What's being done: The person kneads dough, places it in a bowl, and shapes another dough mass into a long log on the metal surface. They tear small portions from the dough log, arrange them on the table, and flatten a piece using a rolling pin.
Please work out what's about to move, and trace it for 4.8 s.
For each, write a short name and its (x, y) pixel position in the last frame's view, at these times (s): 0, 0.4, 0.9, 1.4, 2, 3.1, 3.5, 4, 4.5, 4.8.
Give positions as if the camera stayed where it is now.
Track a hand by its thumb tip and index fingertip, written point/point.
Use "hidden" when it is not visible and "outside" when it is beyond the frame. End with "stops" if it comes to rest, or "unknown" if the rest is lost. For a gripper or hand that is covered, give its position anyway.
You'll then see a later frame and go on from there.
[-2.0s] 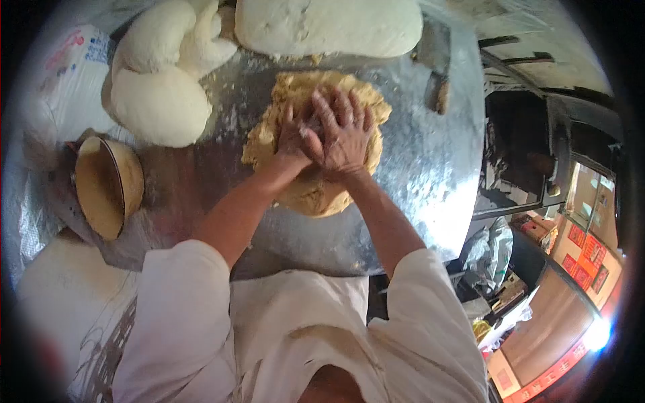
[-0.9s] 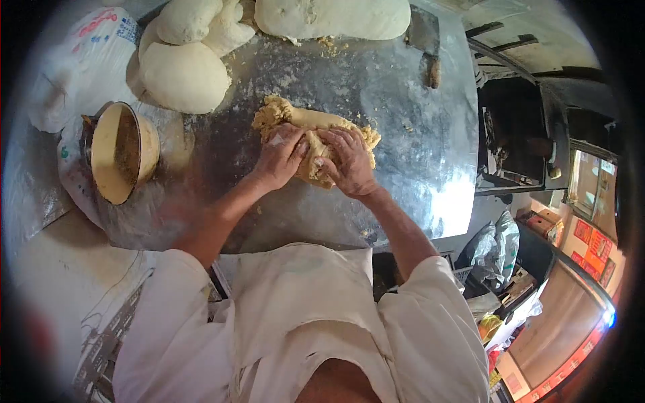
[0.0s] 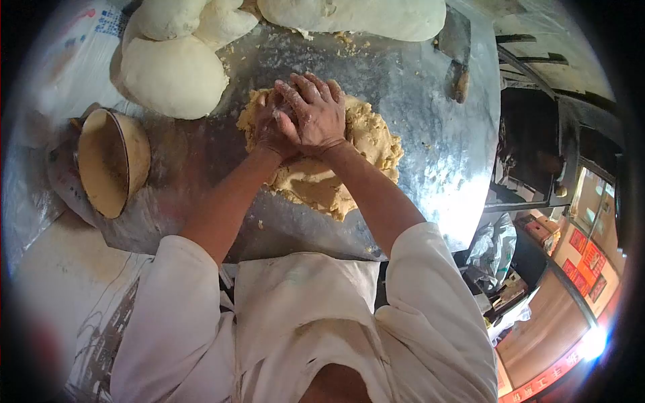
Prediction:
yellow-brown crumbly dough: (324, 153) (320, 145) (322, 139) (326, 152) (346, 167) (352, 143) (361, 117) (352, 132) (351, 177) (337, 180)
left hand: (309, 128)/(304, 93) (381, 148)/(390, 112) (336, 194)/(348, 160) (330, 165)/(334, 127) (335, 226)/(328, 152) (337, 201)/(337, 161) (384, 125)/(370, 69) (381, 126)/(373, 94) (308, 199)/(308, 177) (330, 186)/(326, 150)
right hand: (278, 114)/(280, 84) (363, 131)/(376, 101) (320, 175)/(325, 143) (291, 137)/(294, 103) (324, 150)/(326, 129) (344, 190)/(393, 172) (369, 123)/(408, 95) (370, 152)/(395, 105) (376, 227)/(404, 205) (366, 203)/(376, 170)

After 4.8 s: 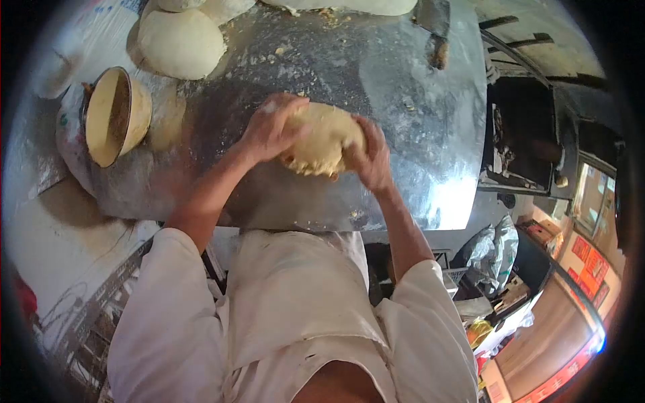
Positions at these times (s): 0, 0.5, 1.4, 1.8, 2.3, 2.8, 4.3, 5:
yellow-brown crumbly dough: (321, 139) (309, 173) (114, 113) (118, 118) stops
left hand: (307, 129)/(305, 98) (283, 177)/(252, 146) (68, 123)/(69, 101) (87, 170)/(86, 163) (197, 141)/(173, 123) (281, 96)/(268, 68) (274, 169)/(278, 154) (105, 172)/(87, 159)
right hand: (343, 146)/(355, 121) (335, 185)/(358, 144) (82, 108)/(92, 95) (210, 170)/(222, 161) (338, 160)/(358, 139) (366, 112)/(383, 88) (303, 123)/(320, 100) (207, 136)/(225, 116)

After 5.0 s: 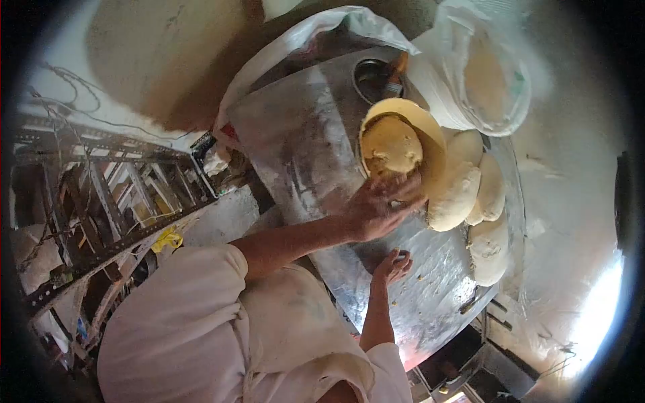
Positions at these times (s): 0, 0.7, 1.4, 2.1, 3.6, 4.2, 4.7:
yellow-brown crumbly dough: (391, 147) (380, 156) (309, 177) (408, 287) (486, 307) (491, 300) (491, 300)
yellow enamel bowl: (403, 151) (391, 160) (314, 179) (407, 284) (485, 305) (489, 301) (489, 301)
cleaver with wooden handle: (476, 296) (476, 296) (476, 296) (476, 296) (429, 333) (439, 326) (443, 326)
left hand: (400, 219)/(418, 199) (373, 176)/(374, 176) (273, 210)/(277, 196) (373, 287)/(377, 282) (481, 306)/(478, 304) (406, 270)/(420, 255) (426, 195)/(439, 173)
right hand: (395, 250)/(409, 253) (392, 233)/(412, 239) (390, 234)/(413, 238) (396, 309)/(414, 307) (411, 360)/(417, 358) (425, 347)/(434, 344) (410, 294)/(426, 297)

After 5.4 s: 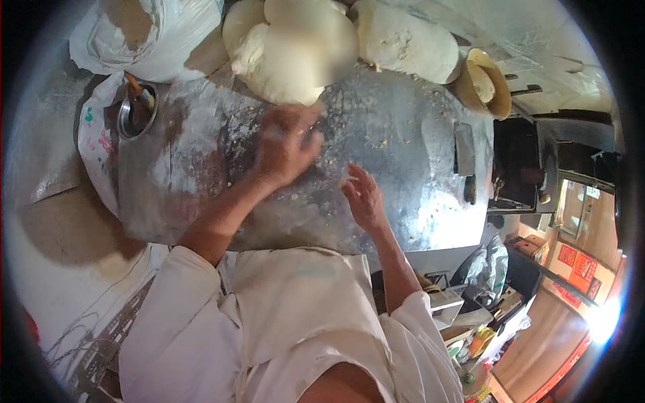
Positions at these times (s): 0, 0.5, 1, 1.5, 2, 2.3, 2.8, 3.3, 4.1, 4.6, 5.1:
white dough lump: (300, 18) (305, 13) (333, 28) (362, 203) (380, 176) (383, 168) (393, 134) (416, 125) (416, 131) (423, 124) (423, 112)
left hand: (312, 131)/(313, 102) (314, 41)/outside (320, 46)/(351, 16) (342, 176)/(330, 154) (380, 164)/(368, 138) (389, 149)/(384, 128) (393, 78)/(388, 77) (442, 96)/(443, 88) (446, 152)/(443, 140) (459, 113)/(442, 101) (443, 102)/(438, 89)
right hand: (344, 183)/(351, 164) (387, 271)/(395, 261) (368, 242)/(383, 224) (372, 227)/(387, 208) (397, 182)/(416, 167) (389, 139)/(397, 126) (406, 105)/(415, 97) (427, 106)/(443, 94) (433, 147)/(445, 127) (435, 134)/(455, 117) (427, 121)/(443, 95)

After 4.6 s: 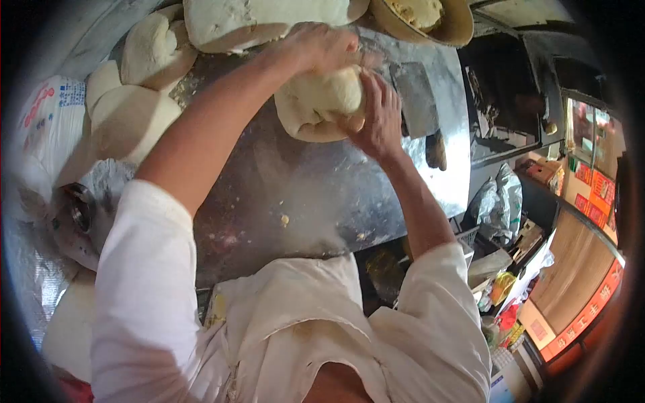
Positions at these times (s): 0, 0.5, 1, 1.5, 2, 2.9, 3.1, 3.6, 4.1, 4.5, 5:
white dough lump: (319, 101) (318, 82) (297, 189) (301, 172) (390, 191) (252, 214) (281, 202) (267, 201) (262, 209) (235, 214) (231, 213)
left hand: (368, 65)/(343, 52) (337, 58)/(329, 39) (269, 247)/(263, 227) (280, 145)/(265, 128) (390, 200)/(370, 166) (136, 279)/(136, 239) (183, 222)/(153, 211) (203, 203)/(205, 193) (212, 210)/(195, 196) (219, 211)/(217, 192) (249, 193)/(240, 166)
right hand: (337, 112)/(364, 72) (328, 91)/(342, 44) (320, 253)/(320, 237) (333, 191)/(353, 162) (427, 201)/(421, 188) (272, 241)/(257, 244) (324, 221)/(341, 201) (260, 213)/(291, 174) (263, 204)/(285, 170) (244, 214)/(257, 187) (197, 211)/(192, 178)

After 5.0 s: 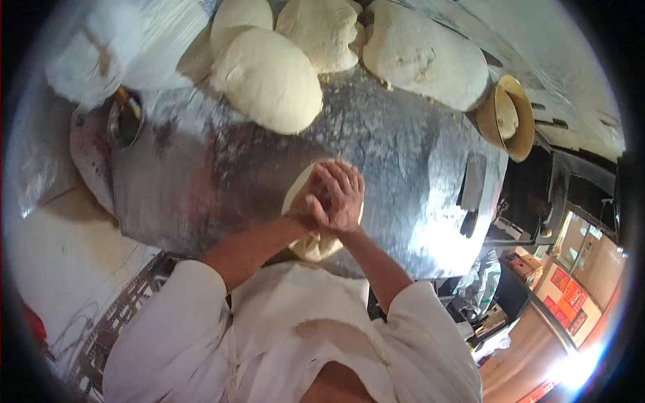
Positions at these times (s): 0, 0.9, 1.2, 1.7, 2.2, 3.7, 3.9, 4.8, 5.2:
white dough lump: (321, 212) (321, 210) (321, 205) (321, 209) (321, 209) (337, 169) (337, 207) (333, 182) (315, 222)
left hand: (336, 201)/(344, 175) (333, 227)/(337, 195) (326, 233)/(328, 200) (297, 200)/(312, 191) (272, 167)/(274, 160) (352, 138)/(346, 120) (347, 197)/(345, 170) (368, 140)/(354, 125) (332, 237)/(330, 204)
right hand: (308, 198)/(319, 167) (302, 219)/(305, 194) (301, 227)/(302, 202) (372, 209)/(342, 190) (376, 220)/(380, 210) (343, 153)/(357, 125) (327, 228)/(349, 206) (344, 184)/(370, 152) (326, 246)/(345, 210)

